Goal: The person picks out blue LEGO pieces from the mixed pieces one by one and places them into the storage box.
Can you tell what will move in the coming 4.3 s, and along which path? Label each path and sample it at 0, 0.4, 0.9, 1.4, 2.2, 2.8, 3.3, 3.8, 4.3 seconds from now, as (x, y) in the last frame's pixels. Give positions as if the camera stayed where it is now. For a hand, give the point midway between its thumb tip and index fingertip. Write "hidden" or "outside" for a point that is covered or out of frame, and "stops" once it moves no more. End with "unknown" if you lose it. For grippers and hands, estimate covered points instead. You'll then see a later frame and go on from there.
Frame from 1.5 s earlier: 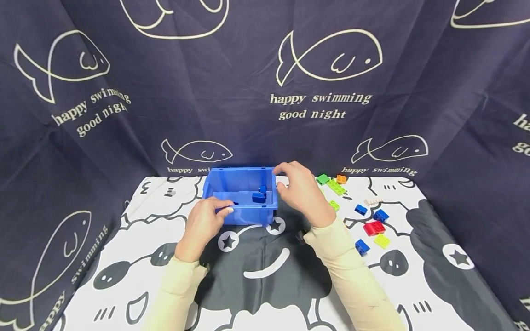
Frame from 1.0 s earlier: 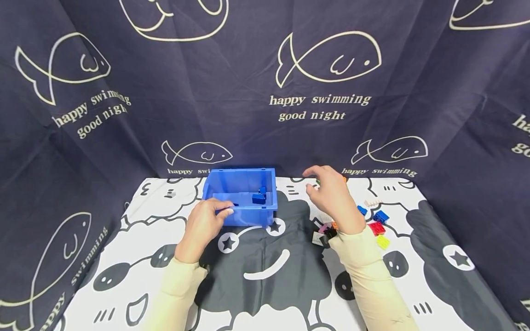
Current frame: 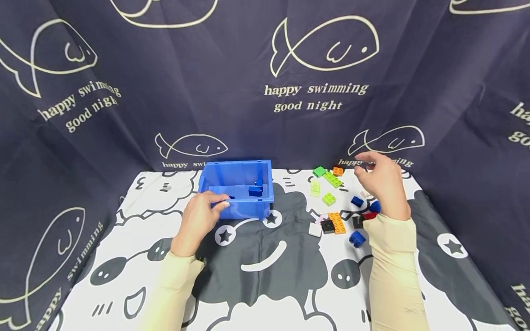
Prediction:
small blue LEGO brick: (357, 201) (357, 201) (357, 201) (356, 203) hidden hidden (347, 170) (334, 158) (309, 150)
right hand: (364, 163) (368, 176) (360, 188) (356, 197) (358, 201) (356, 185) (353, 170) (336, 158) (309, 149)

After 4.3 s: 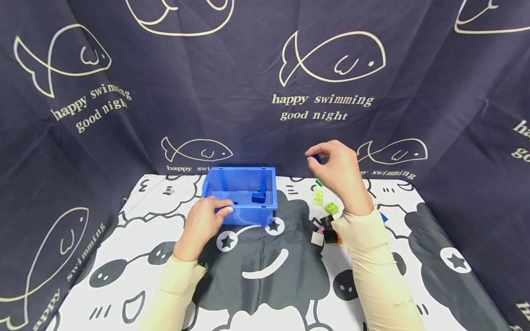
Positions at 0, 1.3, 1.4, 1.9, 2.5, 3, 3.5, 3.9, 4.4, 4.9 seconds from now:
small blue LEGO brick: (317, 157) (266, 163) (262, 167) (255, 179) hidden hidden (260, 200) stops
right hand: (316, 157) (266, 164) (262, 168) (257, 179) (256, 186) (256, 188) (259, 179) (276, 175) (298, 171) (335, 176)

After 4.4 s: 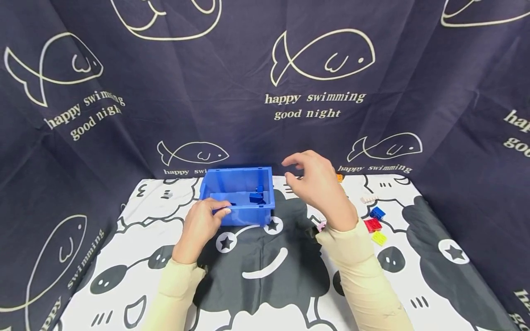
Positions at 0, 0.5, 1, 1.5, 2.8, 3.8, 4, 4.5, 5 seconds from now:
blue LEGO brick: (377, 213) (377, 213) (377, 213) (377, 213) hidden hidden hidden hidden (382, 179)
right hand: (292, 170) (329, 173) (377, 173) (388, 179) (380, 212) (380, 207) (380, 203) (380, 193) (379, 179)

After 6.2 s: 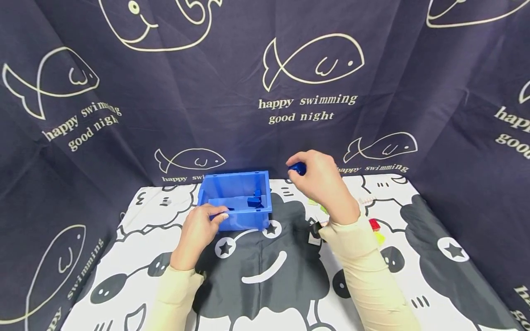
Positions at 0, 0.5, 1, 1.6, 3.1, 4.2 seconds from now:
blue LEGO brick: (298, 167) (276, 172) (256, 179) hidden hidden hidden
right hand: (296, 167) (273, 174) (256, 181) (249, 191) (251, 191) (286, 195)

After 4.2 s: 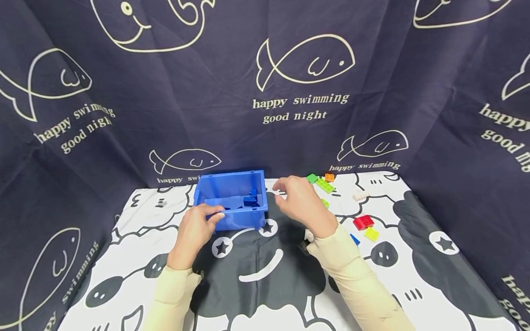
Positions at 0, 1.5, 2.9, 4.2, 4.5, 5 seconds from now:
chunky blue LEGO piece: (354, 240) hidden hidden (289, 178) (268, 178) (241, 179)
right hand: (281, 194) (347, 236) (355, 236) (294, 179) (271, 178) (246, 181)

